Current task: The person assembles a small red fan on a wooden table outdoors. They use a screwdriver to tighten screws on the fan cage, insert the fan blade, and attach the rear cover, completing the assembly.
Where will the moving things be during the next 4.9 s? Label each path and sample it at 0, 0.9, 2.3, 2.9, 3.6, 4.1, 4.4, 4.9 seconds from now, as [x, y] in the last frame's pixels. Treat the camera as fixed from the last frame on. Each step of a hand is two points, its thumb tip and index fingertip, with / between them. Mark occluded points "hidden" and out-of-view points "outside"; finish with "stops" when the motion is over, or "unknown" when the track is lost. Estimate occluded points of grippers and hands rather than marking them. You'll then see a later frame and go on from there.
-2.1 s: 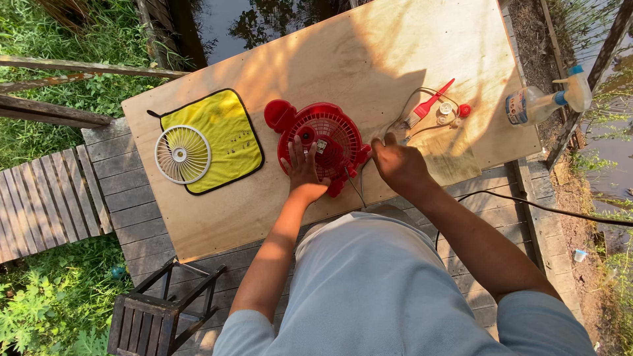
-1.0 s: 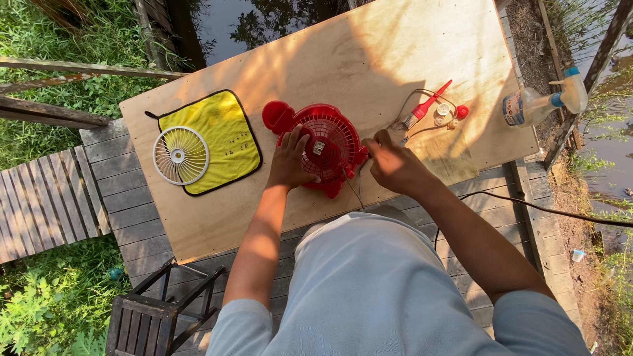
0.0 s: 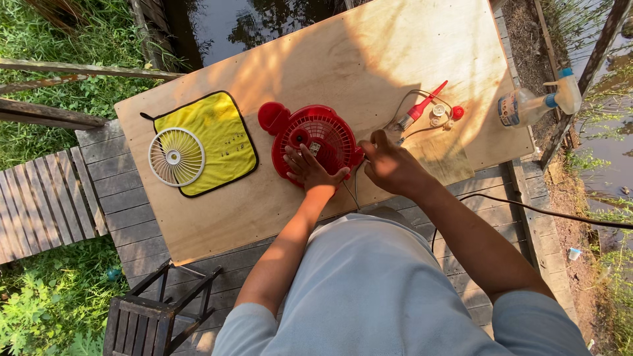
small red fan: [315, 144] [320, 143] [326, 124] stops
yellow and black screwdriver: [364, 151] [364, 153] [366, 131] [372, 125] [372, 128] [378, 130] [380, 134] [406, 123]
left hand: [349, 170]/[299, 144] [326, 186]/[293, 155] [237, 152]/[237, 149] [236, 151]/[235, 155] [281, 178]/[282, 174] [300, 182]/[298, 176] [307, 179]/[309, 176] [323, 179]/[327, 175]
right hand: [366, 161]/[364, 147] [366, 158]/[365, 148] [371, 142]/[370, 113] [371, 130]/[381, 113] [372, 135]/[379, 122] [369, 132]/[383, 122] [374, 137]/[382, 131] [411, 120]/[415, 116]

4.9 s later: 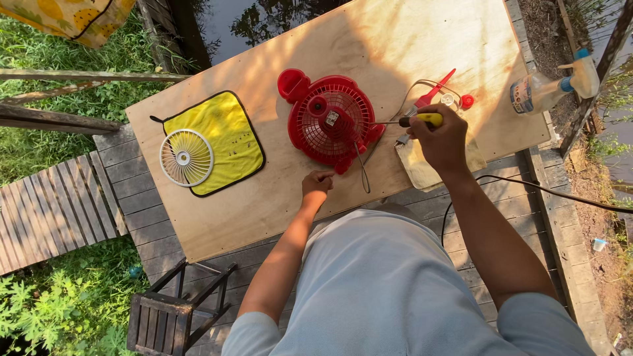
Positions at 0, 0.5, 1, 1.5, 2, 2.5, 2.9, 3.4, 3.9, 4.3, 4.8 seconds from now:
yellow and black screwdriver: [408, 121] [445, 146] [437, 150] [374, 169] [341, 176] [334, 172] [345, 170] [377, 162] [371, 160] [368, 156] [362, 159]
left hand: [329, 178]/[332, 174] [342, 170]/[344, 167] [342, 173]/[343, 167] [337, 176]/[325, 168] [339, 173]/[338, 172] [338, 172]/[338, 170] [309, 154]/[315, 149] [319, 143]/[315, 139] [319, 143]/[316, 145] stops
right hand: [413, 117]/[417, 113] [466, 144]/[464, 139] [457, 150]/[454, 143] [374, 174]/[375, 163] [344, 185]/[341, 174] [342, 176]/[339, 168] [354, 184]/[344, 173] [382, 168]/[390, 151] [375, 161]/[378, 141] [369, 153]/[374, 137] [363, 155]/[361, 134]

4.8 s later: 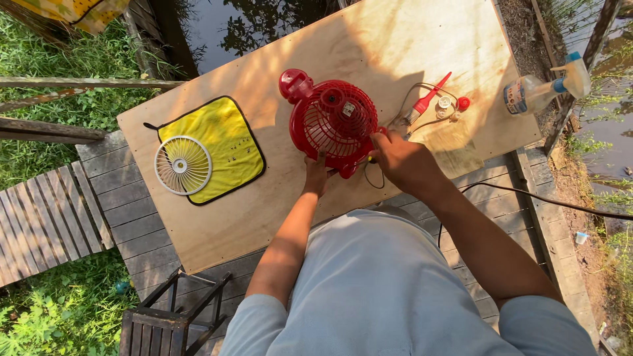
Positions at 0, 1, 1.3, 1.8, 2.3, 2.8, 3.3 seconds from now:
right hand: [374, 153]/[371, 132] [382, 154]/[378, 128] [378, 152]/[375, 132] [379, 145]/[381, 122] [375, 138]/[382, 121] [376, 152]/[373, 128] [373, 148]/[375, 128]

